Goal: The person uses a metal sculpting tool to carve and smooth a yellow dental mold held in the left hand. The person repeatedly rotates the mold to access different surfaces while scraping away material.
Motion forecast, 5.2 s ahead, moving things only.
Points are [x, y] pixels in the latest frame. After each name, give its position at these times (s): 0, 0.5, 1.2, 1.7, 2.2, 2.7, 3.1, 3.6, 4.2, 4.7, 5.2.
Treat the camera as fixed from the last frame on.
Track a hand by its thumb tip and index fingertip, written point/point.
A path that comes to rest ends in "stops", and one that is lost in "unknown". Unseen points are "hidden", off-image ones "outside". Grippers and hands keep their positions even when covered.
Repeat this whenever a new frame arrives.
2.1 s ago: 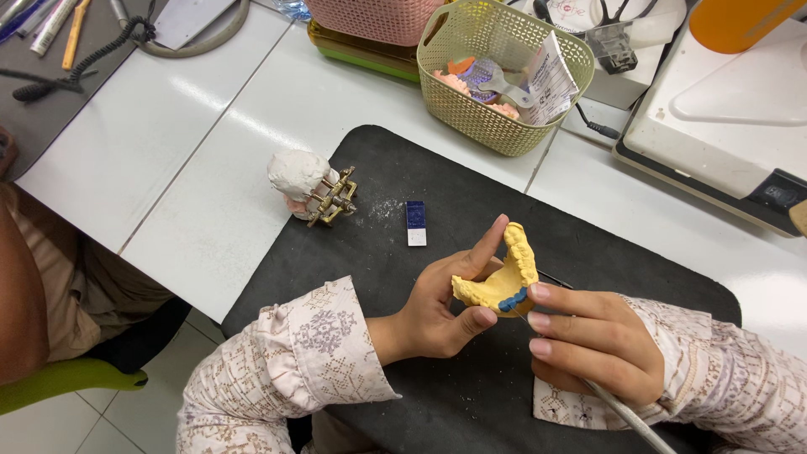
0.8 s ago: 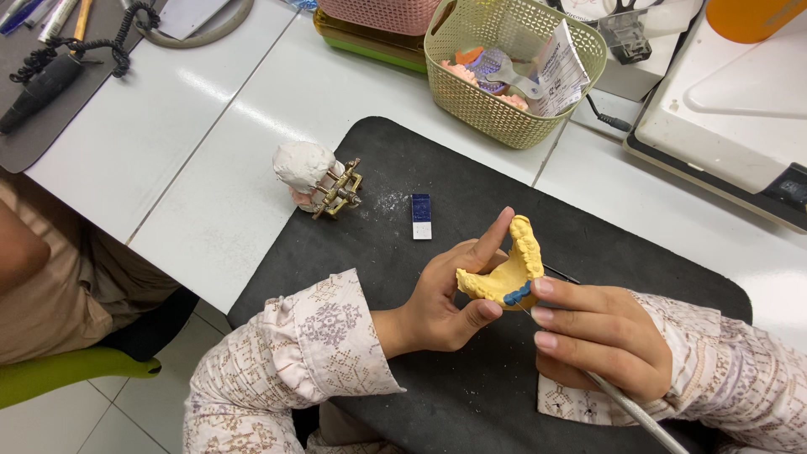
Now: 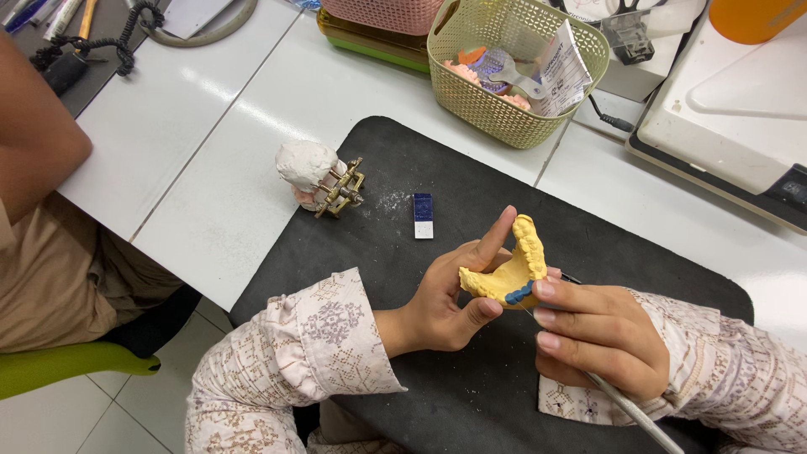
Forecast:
yellow dental mold with blue wax: [512, 271] [511, 260] [494, 248] [493, 251] [492, 254] stops
metal sculpting knife: [614, 393] [606, 351] [611, 364] [607, 371] stops
left hand: [500, 314]/[504, 217] [499, 300]/[497, 212] [508, 287]/[506, 197] [503, 291]/[499, 190] stops
right hand: [531, 343]/[547, 330] [561, 305]/[569, 309] [549, 322]/[572, 314] [537, 329]/[562, 318] stops

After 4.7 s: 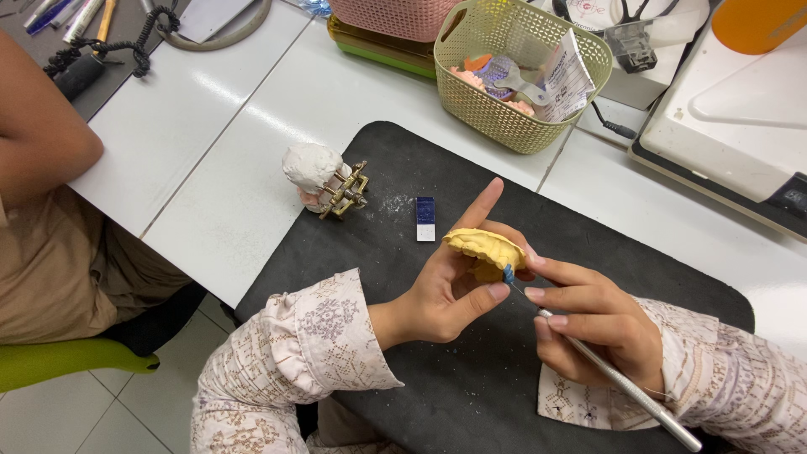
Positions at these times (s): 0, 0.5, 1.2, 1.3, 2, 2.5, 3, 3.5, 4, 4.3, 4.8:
yellow dental mold with blue wax: [485, 252] [485, 253] [486, 254] [485, 252] [467, 201] [475, 199] [498, 210] [509, 228] [516, 230] [536, 211] [536, 210]
metal sculpting knife: [601, 364] [601, 363] [601, 364] [601, 363] [606, 302] [603, 291] [589, 262] [586, 264] [597, 262] [610, 248] [611, 248]
left hand: [503, 290]/[493, 188] [503, 292]/[493, 188] [503, 290]/[493, 187] [504, 290]/[492, 190] [492, 221]/[466, 152] [507, 232]/[471, 157] [513, 255]/[484, 163] [526, 277]/[506, 174] [523, 265]/[520, 172] [520, 262]/[519, 174] [504, 244]/[518, 173]
right hand: [533, 327]/[556, 312] [532, 326]/[556, 311] [532, 327]/[553, 312] [534, 326]/[558, 311] [554, 256]/[574, 243] [558, 256]/[553, 233] [549, 235]/[557, 206] [533, 236]/[540, 209] [542, 235]/[552, 205] [558, 219]/[567, 187] [558, 216]/[565, 192]

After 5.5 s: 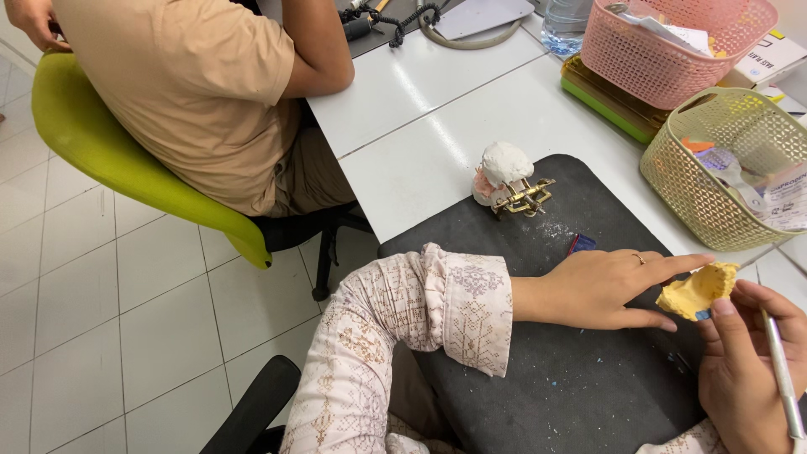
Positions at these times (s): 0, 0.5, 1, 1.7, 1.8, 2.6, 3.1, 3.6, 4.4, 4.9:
yellow dental mold with blue wax: [697, 291] [692, 294] [666, 332] [666, 352] [668, 349] [688, 312] [702, 305] stops
metal sculpting knife: [778, 362] [774, 360] [753, 363] [752, 367] [751, 361] [777, 364] [784, 366] stops
left hand: [673, 332]/[709, 254] [691, 334]/[708, 260] [678, 290]/[698, 270] [672, 278]/[675, 275] [669, 265]/[671, 263] [667, 259]/[658, 261] [671, 275]/[666, 247] [670, 270]/[678, 254] [666, 261]/[686, 210] [671, 269]/[695, 229]
right hand: [725, 309]/[744, 295] [718, 312]/[736, 305] [689, 329]/[698, 319] [687, 339]/[687, 319] [690, 338]/[689, 319] [719, 317]/[734, 316] [731, 317]/[748, 311] stops

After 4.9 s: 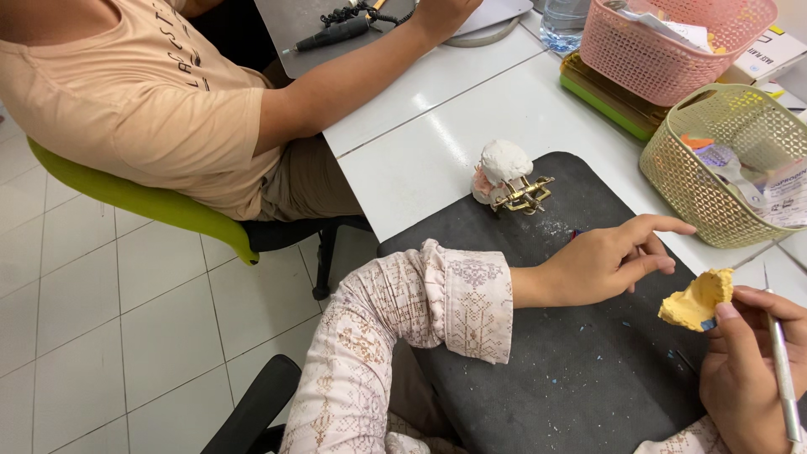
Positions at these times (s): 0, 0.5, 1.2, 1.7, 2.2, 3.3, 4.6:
yellow dental mold with blue wax: [699, 300] [699, 300] [698, 301] [700, 299] [707, 295] [694, 294] [668, 310]
metal sculpting knife: [781, 357] [780, 355] [781, 356] [782, 356] [784, 356] [777, 359] [777, 380]
left hand: [667, 266]/[691, 225] [667, 259]/[669, 261] [672, 270]/[684, 263] [678, 271]/[657, 270] [686, 296]/[659, 288] [678, 287]/[657, 275] [649, 338]/[668, 290]
right hand: [729, 312]/[743, 308] [727, 311]/[741, 307] [726, 312]/[741, 306] [728, 308]/[742, 307] [732, 310]/[747, 304] [726, 310]/[743, 286] [724, 327]/[722, 311]

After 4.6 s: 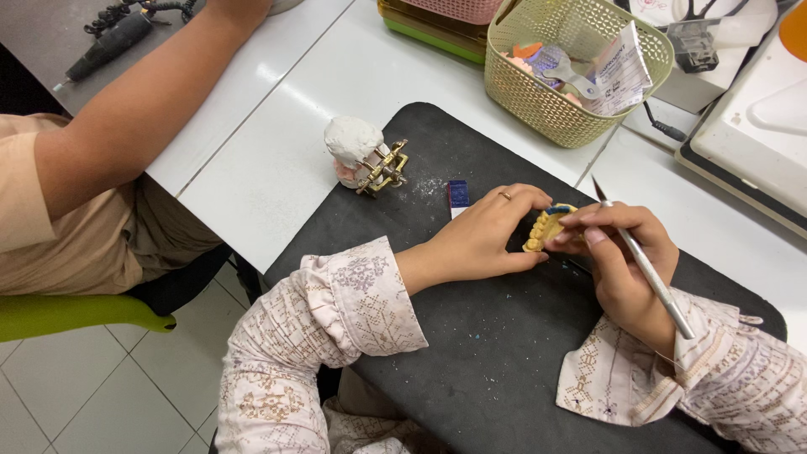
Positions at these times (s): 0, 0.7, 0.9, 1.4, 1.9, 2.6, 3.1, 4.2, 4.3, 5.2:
yellow dental mold with blue wax: [549, 227] [546, 249] [536, 244] [518, 215] [520, 239] [532, 268] [526, 283] [526, 302] [526, 302] [533, 288]
metal sculpting knife: [644, 262] [667, 281] [657, 278] [643, 285] [637, 269] [610, 336] [614, 358] [601, 359] [601, 359] [638, 350]
left hand: [541, 259]/[545, 206] [550, 313]/[568, 225] [551, 315]/[557, 210] [553, 279]/[532, 184] [537, 319]/[545, 206] [541, 365]/[538, 228] [536, 365]/[540, 241] [537, 383]/[539, 253] [537, 383]/[539, 253] [558, 352]/[551, 243]
right hand: [595, 228]/[590, 214] [613, 249]/[641, 222] [602, 248]/[630, 223] [584, 256]/[614, 233] [591, 242]/[616, 222] [562, 306]/[581, 291] [554, 334]/[569, 307] [552, 337]/[555, 307] [550, 336]/[556, 306] [582, 335]/[605, 312]

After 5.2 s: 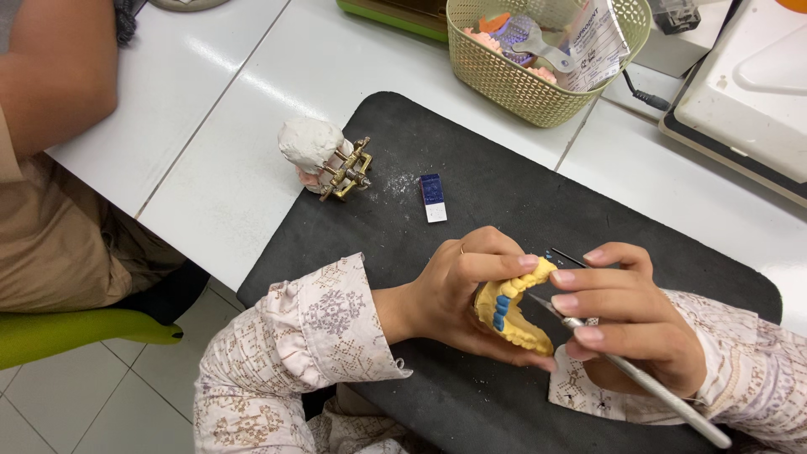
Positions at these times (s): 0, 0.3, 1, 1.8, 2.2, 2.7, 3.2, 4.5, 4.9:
yellow dental mold with blue wax: [512, 306] [526, 295] [516, 285] [511, 289] [509, 292] stops
metal sculpting knife: [627, 370] [692, 363] [669, 397] [636, 408] [642, 413] [640, 403] [628, 403] [639, 395] [637, 395]
left hand: [543, 369]/[526, 263] [547, 316]/[543, 273] [541, 302]/[529, 274] [537, 280]/[525, 289] [536, 282]/[524, 289] [542, 312]/[527, 278] [535, 326]/[528, 278] [530, 329]/[536, 270] [527, 322]/[533, 271]
right hand: [568, 351]/[590, 330] [641, 357]/[626, 326] [607, 388]/[587, 345] [577, 398]/[572, 346] [581, 402]/[572, 350] [579, 374]/[580, 354] [559, 368]/[567, 350] [565, 359]/[576, 340] [562, 360]/[574, 338]

